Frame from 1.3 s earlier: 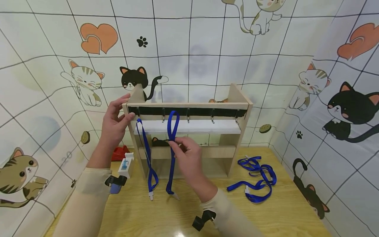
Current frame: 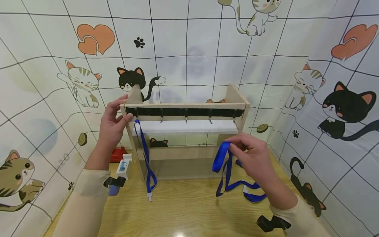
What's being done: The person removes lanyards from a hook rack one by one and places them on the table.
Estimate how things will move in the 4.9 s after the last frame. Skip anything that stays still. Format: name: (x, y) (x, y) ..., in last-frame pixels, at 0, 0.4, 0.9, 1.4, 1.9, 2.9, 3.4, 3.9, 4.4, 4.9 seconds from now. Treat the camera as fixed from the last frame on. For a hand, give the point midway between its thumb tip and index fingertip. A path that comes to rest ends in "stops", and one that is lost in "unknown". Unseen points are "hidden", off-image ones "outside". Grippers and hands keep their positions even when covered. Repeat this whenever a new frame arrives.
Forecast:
blue lanyard: (226, 165) (224, 167) (220, 174) (219, 184) (217, 189) (212, 198) (210, 199) (202, 196) stops
right hand: (229, 144) (227, 146) (226, 156) (226, 166) (221, 176) (215, 192) (214, 193) (202, 178) (162, 148) (139, 132)

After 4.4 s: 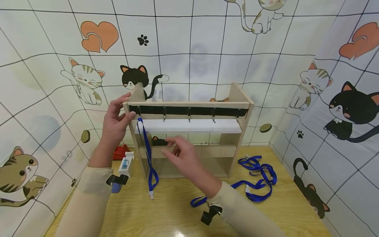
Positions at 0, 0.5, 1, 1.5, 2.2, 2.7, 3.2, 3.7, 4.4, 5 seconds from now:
blue lanyard with white clip: (149, 158) (149, 158) (149, 168) (146, 161) (163, 160) (171, 157) (165, 167) (170, 176) (168, 188) (169, 196)
right hand: (165, 147) (141, 131) (138, 128) (142, 126) (162, 124) (171, 125) (167, 135) (168, 143) (164, 162) (167, 181)

